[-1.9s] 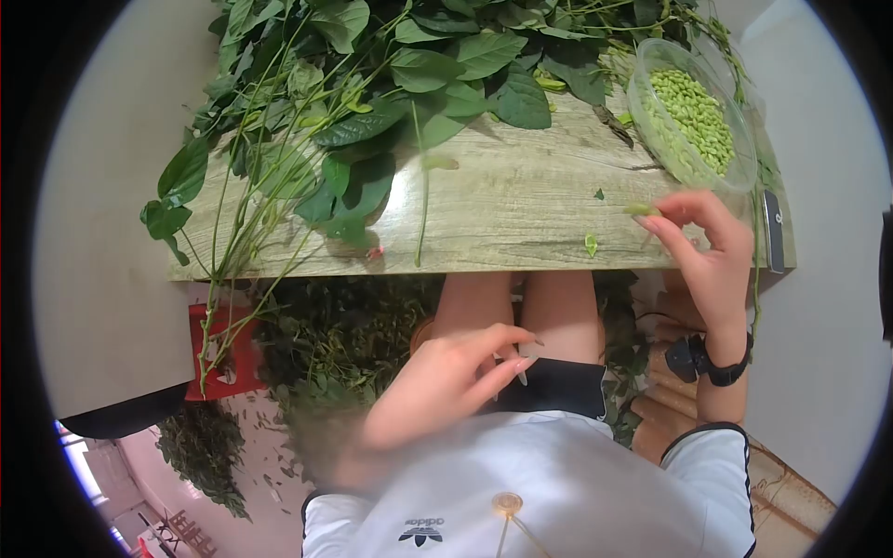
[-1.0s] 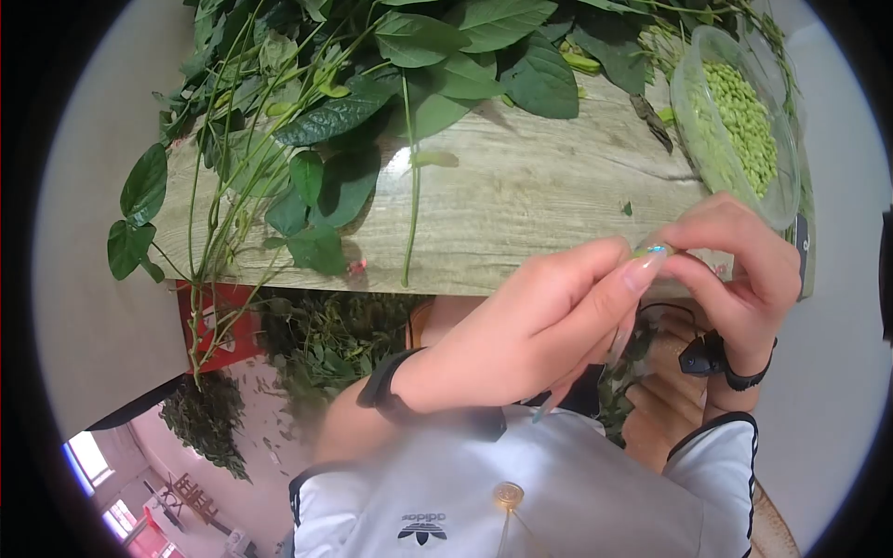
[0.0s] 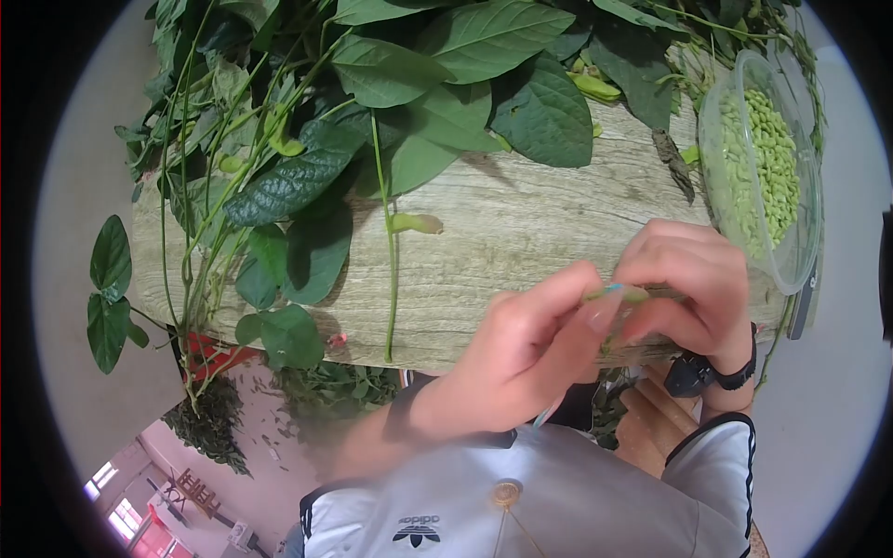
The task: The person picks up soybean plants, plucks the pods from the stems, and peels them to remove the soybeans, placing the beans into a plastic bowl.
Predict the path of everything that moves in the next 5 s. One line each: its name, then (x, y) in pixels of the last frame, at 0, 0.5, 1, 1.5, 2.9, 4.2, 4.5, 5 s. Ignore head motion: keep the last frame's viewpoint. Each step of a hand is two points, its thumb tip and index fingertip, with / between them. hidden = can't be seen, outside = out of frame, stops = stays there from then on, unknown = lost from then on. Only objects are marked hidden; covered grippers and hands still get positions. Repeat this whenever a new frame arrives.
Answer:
green soybean pod: (619, 294) (619, 283) (624, 288) (627, 287) (537, 341) (600, 354) (738, 275) (662, 205)
left hand: (599, 307)/(597, 332) (596, 291)/(597, 318) (601, 304)/(611, 332) (610, 299)/(631, 325) (514, 323)/(511, 363) (572, 345)/(560, 385) (727, 265)/(619, 354) (660, 161)/(629, 247)
right hand: (608, 354)/(635, 293) (593, 341)/(626, 288) (611, 330)/(643, 290) (622, 325)/(650, 286) (606, 188)/(600, 139) (616, 350)/(645, 316) (663, 296)/(700, 218) (644, 239)/(666, 209)

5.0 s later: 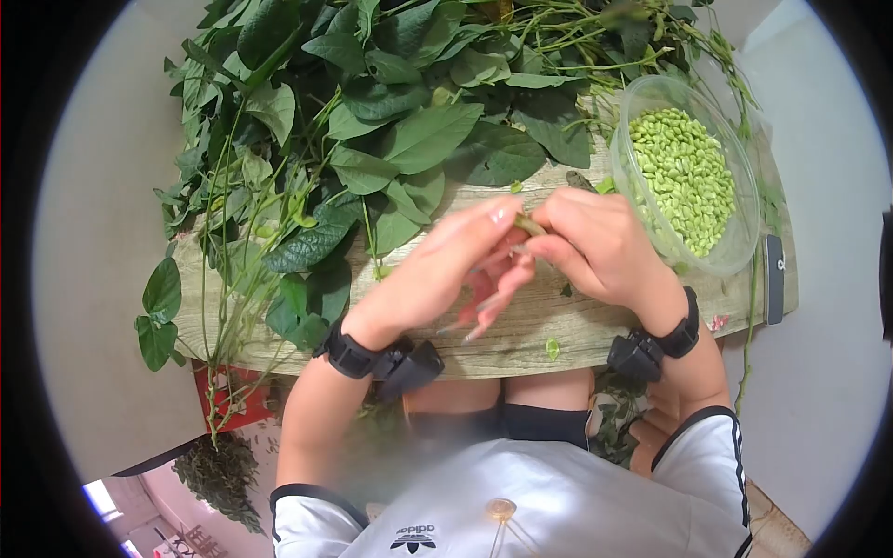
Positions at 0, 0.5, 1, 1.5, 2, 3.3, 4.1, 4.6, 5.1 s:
green soybean pod: (527, 225) (523, 236) (515, 230) (511, 221) (520, 234) (541, 259) (514, 215) (527, 240) (619, 315)
left hand: (506, 198)/(510, 257) (506, 227)/(519, 264) (504, 213)/(524, 248) (500, 228)/(509, 255) (504, 238)/(505, 265) (540, 266)/(543, 282) (527, 232)/(513, 267) (525, 245)/(517, 274) (510, 243)/(520, 267)
right hand: (524, 250)/(538, 228) (526, 269)/(542, 242) (530, 255)/(540, 238) (527, 220)/(526, 261) (540, 240)/(535, 269) (558, 252)/(548, 271) (529, 229)/(534, 219) (526, 226)/(534, 215) (632, 287)/(638, 281)

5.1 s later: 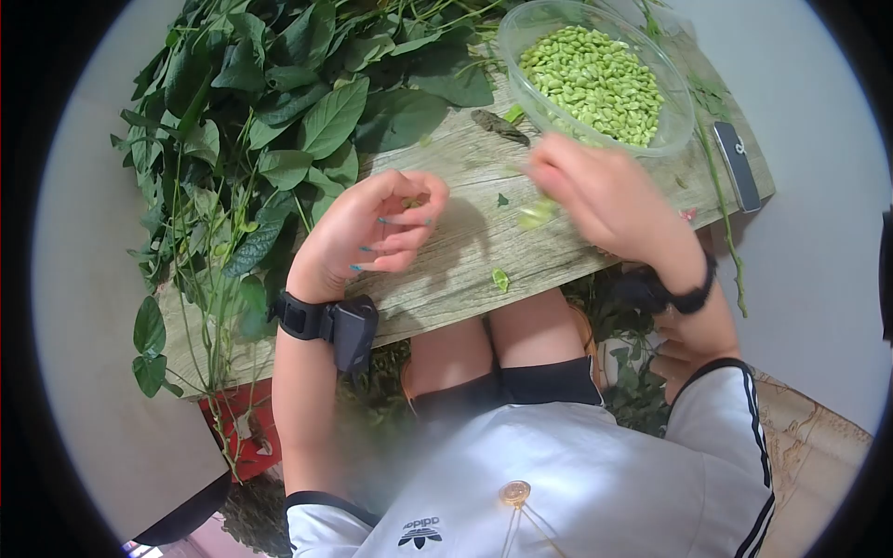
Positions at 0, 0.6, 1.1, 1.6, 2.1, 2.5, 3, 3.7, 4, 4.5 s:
small green leaf: hidden hidden hidden hidden hidden hidden hidden (307, 242) (655, 238) hidden
left hand: (414, 183)/(430, 201) outside (291, 295)/(285, 269) (330, 344)/(318, 335) (256, 443)/(242, 420) (221, 306)/(209, 281) (235, 255)/(223, 247) (197, 244)/(191, 236) (217, 270)/(200, 255) (209, 276)/(204, 262)
right hand: (537, 179)/(548, 175) (733, 274)/(725, 245) (630, 268)/(579, 238) (555, 265)/(510, 253) (450, 291)/(410, 264) (242, 249)/(245, 226) (242, 232)/(267, 220) (314, 229)/(365, 266) (677, 239)/(669, 284) (612, 287)/(622, 275)

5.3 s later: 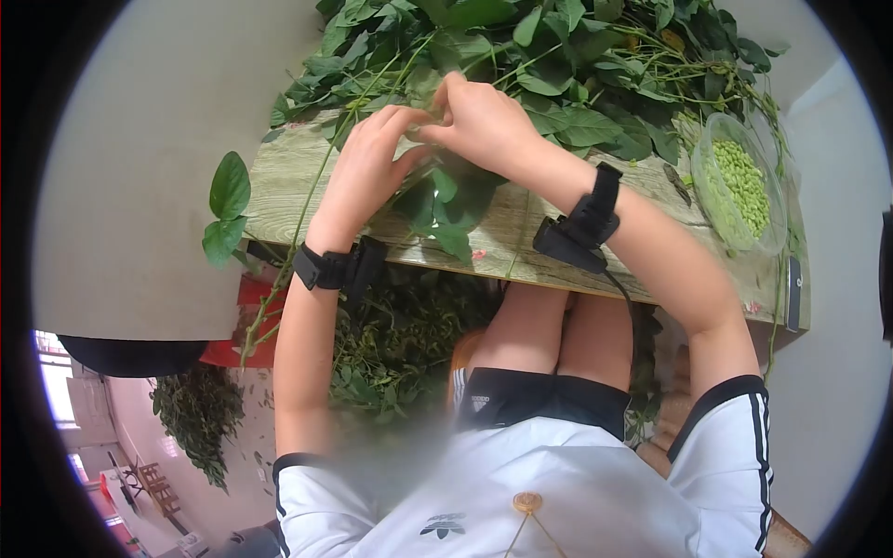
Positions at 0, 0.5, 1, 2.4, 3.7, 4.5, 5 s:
leafy soybean plant with long stems: (384, 146) (388, 156) (385, 153) (416, 124) (418, 119) (430, 126) (403, 103)
left hand: (423, 146)/(425, 117) (412, 148)/(406, 113) (416, 142)/(397, 91) (414, 139)/(405, 132) (430, 131)/(418, 130) (427, 151)/(447, 139) (422, 122)/(423, 121)
right hand: (426, 135)/(450, 101) (428, 127)/(422, 88) (423, 130)/(434, 112) (473, 153)/(496, 113) (476, 96)/(472, 96) (491, 100)/(502, 96) (497, 24)/(484, 51)

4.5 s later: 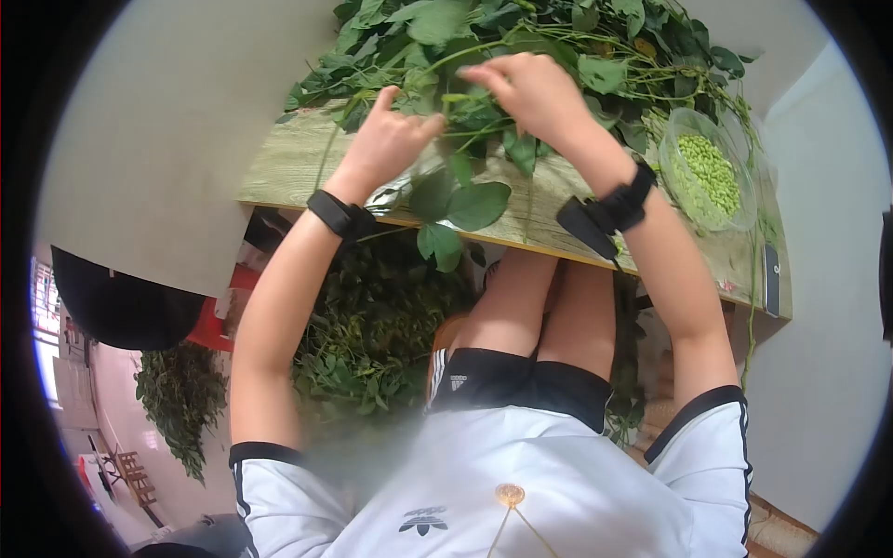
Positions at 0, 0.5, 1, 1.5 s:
leafy soybean plant with long stems: (426, 119) (403, 97) (328, 109) (261, 114)
left hand: (421, 127)/(437, 118) (417, 100)/(419, 99) (319, 62)/(316, 78) outside/(260, 36)
right hand: (471, 81)/(482, 81) (478, 24)/(469, 46) (618, 100)/(617, 100) (572, 94)/(563, 83)

